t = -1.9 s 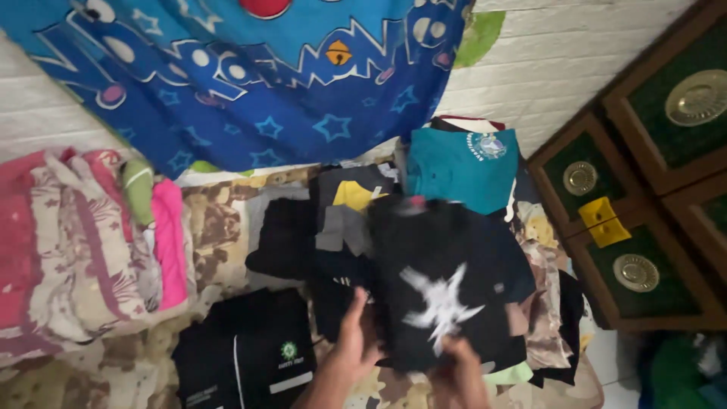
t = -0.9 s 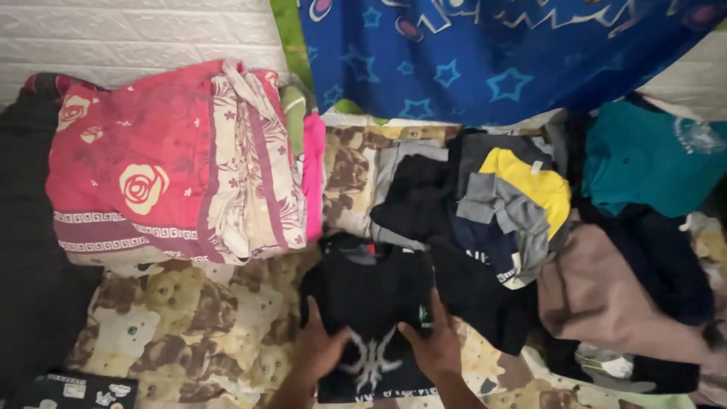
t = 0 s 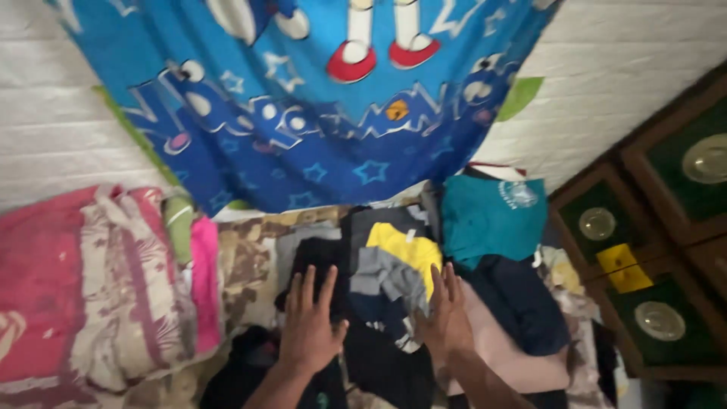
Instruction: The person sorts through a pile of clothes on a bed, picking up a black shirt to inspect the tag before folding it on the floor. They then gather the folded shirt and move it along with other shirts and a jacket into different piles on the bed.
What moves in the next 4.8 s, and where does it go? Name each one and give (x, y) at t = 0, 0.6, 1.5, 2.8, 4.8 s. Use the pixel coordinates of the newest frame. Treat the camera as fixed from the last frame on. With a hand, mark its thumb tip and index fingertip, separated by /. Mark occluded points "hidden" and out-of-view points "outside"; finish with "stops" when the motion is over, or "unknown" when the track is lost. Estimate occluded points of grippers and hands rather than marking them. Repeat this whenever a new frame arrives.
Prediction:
teal T-shirt with logo: (493, 218) (493, 218) (493, 218) (506, 227) outside
left hand: (347, 324)/(333, 265) (378, 284)/(360, 230) (399, 289)/(401, 225) (507, 263)/(504, 215) outside
right hand: (417, 309)/(437, 266) (468, 276)/(483, 231) (518, 279)/(546, 231) (549, 227)/(574, 212) outside

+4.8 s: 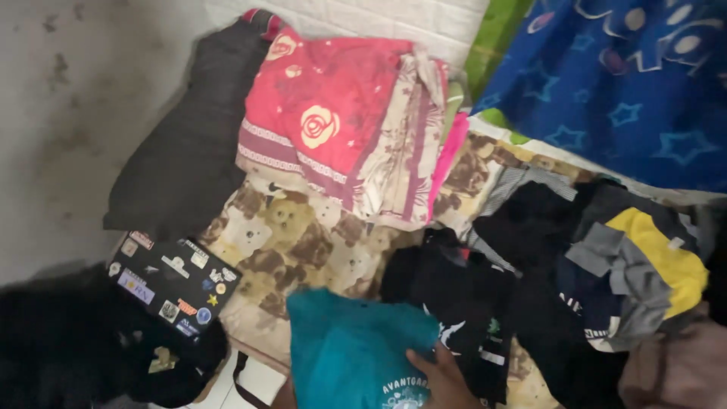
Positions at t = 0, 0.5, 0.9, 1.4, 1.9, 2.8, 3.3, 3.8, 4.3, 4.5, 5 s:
black shirt with white emblem: (449, 312) (449, 312) (449, 312) (434, 304) (438, 306) (461, 327) (469, 324) (477, 342) (534, 386) (552, 383) (557, 352)
teal T-shirt with logo: (361, 354) (335, 305) (324, 279) stops
left hand: (278, 358)/(334, 358) (302, 274)/(303, 251) (359, 308)/(343, 281) (403, 354)/(403, 328) (402, 352)/(382, 330) (428, 342)/(410, 300) (440, 338)/(396, 293) (456, 379)/(440, 358) (518, 391)/(496, 360) (528, 380)/(510, 337) (526, 367)/(500, 319)
right hand: (413, 360)/(419, 335) (375, 297)/(383, 283) (421, 308)/(446, 292) (436, 336)/(460, 330) (438, 336)/(441, 340) (471, 342)/(492, 333) (448, 344)/(475, 334) (487, 360)/(471, 364) outside outside (567, 382)/(587, 373)

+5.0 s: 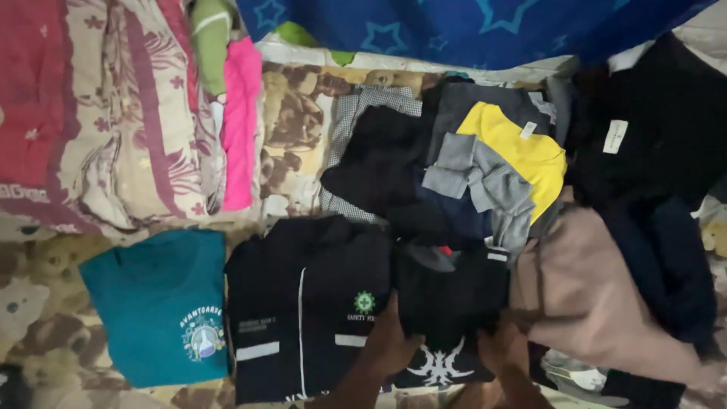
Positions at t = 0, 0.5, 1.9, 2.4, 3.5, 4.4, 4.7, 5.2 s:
black shirt with white emblem: (450, 312) (442, 330) (442, 330) (442, 330) (465, 336) (432, 360) (315, 363) (530, 317)
black jacket with green safety logo: (309, 309) (309, 309) (277, 334) (239, 344) (145, 331) stops
left hand: (422, 339)/(389, 290) outside/(327, 355) (269, 402)/(295, 359) outside (376, 334)/(373, 314) (409, 373)/(388, 338) (302, 372)/(246, 352) (467, 309)/(450, 252)
right hand: (479, 331)/(497, 313) (386, 371)/(396, 358) unknown

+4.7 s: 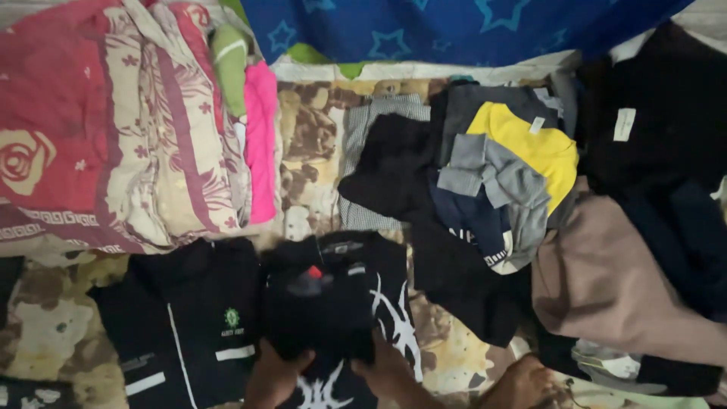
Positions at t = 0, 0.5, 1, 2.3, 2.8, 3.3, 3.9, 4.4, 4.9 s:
black shirt with white emblem: (320, 339) (480, 270) (480, 270) (480, 270) (480, 270) (480, 270) hidden hidden hidden
navy folded garment: (676, 250) (676, 250) (665, 253) (610, 268) (663, 309) (723, 346) (677, 270) stops
black garment with white tag: (659, 114) (659, 114) (659, 114) (659, 114) (659, 114) (659, 114) (659, 114) (634, 157) (657, 152)
left hand: (312, 349)/(261, 338) (446, 276)/(424, 227) (676, 288)/(657, 269) (606, 329)/(551, 295) unknown
right hand: (354, 361)/(381, 328) (547, 260)/(551, 247) outside (688, 375)/(683, 338) outside unknown

